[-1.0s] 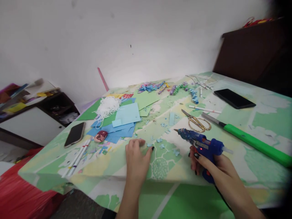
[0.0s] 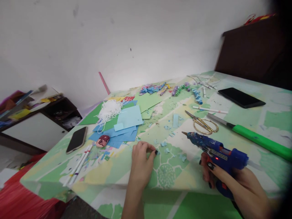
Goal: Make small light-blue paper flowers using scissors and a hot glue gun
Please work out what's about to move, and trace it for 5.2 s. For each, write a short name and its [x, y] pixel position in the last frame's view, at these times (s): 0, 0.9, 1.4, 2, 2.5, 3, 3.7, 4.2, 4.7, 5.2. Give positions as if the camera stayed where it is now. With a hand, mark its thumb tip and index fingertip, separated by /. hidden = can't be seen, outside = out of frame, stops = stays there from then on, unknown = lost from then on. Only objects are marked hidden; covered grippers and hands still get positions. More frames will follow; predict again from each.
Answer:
blue hot glue gun: [220, 156] [220, 153] [221, 152] [219, 152] [218, 153] [218, 153] [218, 153] [232, 158] [234, 162] [230, 173]
left hand: [152, 151]/[155, 153] [175, 154]/[178, 154] [176, 155]/[180, 157] [180, 156]/[183, 158] [179, 156]/[182, 159] [178, 156]/[182, 158] [178, 155]/[181, 157] [181, 158]/[183, 153] [177, 158]/[181, 159] [172, 159]/[177, 158]
right hand: [209, 165]/[204, 164] [210, 161]/[204, 159] [211, 161]/[206, 160] [210, 161]/[205, 163] [210, 162]/[202, 158] [210, 162]/[203, 160] [210, 162]/[204, 162] [221, 166]/[214, 163] [225, 170]/[217, 165] [227, 186]/[219, 167]

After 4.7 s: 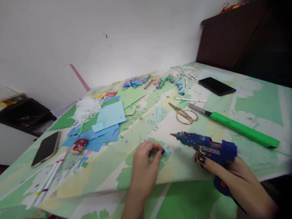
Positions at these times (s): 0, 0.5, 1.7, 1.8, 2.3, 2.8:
blue hot glue gun: [210, 149] [206, 159] [201, 160] stops
right hand: [201, 158]/[196, 154] [204, 171]/[198, 154] [198, 169]/[197, 167] [198, 172]/[196, 171] stops

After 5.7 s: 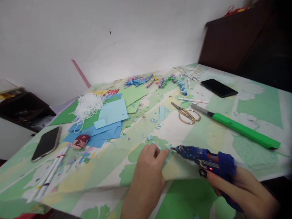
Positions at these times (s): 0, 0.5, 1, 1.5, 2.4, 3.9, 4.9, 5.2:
left hand: [155, 164]/[171, 153] [156, 155]/[167, 150] [166, 146]/[164, 144] [168, 148]/[163, 142] [164, 148]/[165, 145] [165, 151]/[169, 149] [165, 148]/[169, 150] [166, 148]/[168, 150]

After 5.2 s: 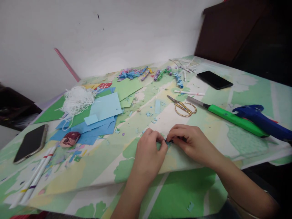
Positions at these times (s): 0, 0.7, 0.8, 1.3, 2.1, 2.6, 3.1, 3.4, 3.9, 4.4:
small light-blue paper flower: [167, 142] [167, 142] [167, 142] [167, 142] [162, 136] [162, 137] [164, 138] [162, 138] [145, 136] [146, 134]
left hand: [162, 142]/[164, 143] [161, 143]/[164, 144] [160, 142]/[163, 144] [162, 142]/[164, 144] [157, 139]/[159, 141] [158, 141]/[159, 142] [162, 142]/[162, 138] [160, 140]/[160, 139] [141, 135]/[141, 133] [144, 133]/[144, 127]
right hand: [175, 138]/[167, 143] [179, 138]/[168, 137] [181, 137]/[171, 135] [179, 136]/[174, 138] [168, 139]/[164, 139] [167, 138]/[166, 142] [169, 140]/[166, 142] [169, 143]/[163, 140] [169, 141]/[163, 136] [167, 145]/[166, 144]

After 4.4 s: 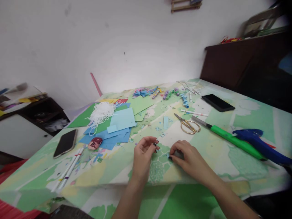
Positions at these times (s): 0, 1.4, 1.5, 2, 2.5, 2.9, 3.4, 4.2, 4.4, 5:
small light-blue paper flower: [156, 145] [159, 127] [159, 127] [160, 128] [162, 130] [167, 132] [166, 132] [164, 130] stops
small light-blue paper petal piece: [169, 156] [169, 156] [169, 156] [169, 158] [168, 147] [169, 131] [168, 131] hidden hidden hidden
left hand: [155, 144]/[155, 139] [160, 124]/[160, 125] [160, 125]/[160, 126] [161, 127]/[161, 127] [164, 128]/[164, 129] [168, 132]/[169, 135] [166, 132]/[169, 136] [163, 131]/[164, 135] stops
right hand: [173, 157]/[172, 156] [175, 162]/[170, 154] [176, 163]/[171, 158] [173, 161]/[169, 158] [172, 146]/[167, 145] [170, 131]/[169, 126] [171, 130]/[169, 128] [166, 136]/[165, 129] [167, 134]/[165, 130] [168, 131]/[164, 131]

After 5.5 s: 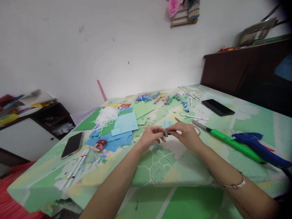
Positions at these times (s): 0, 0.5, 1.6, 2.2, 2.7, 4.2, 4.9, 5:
left hand: [165, 135]/[167, 133] [165, 134]/[167, 132] [166, 133]/[165, 129] [167, 134]/[166, 129] [167, 134]/[166, 130] [166, 133]/[167, 130] [165, 130]/[163, 126] [165, 130]/[164, 127]

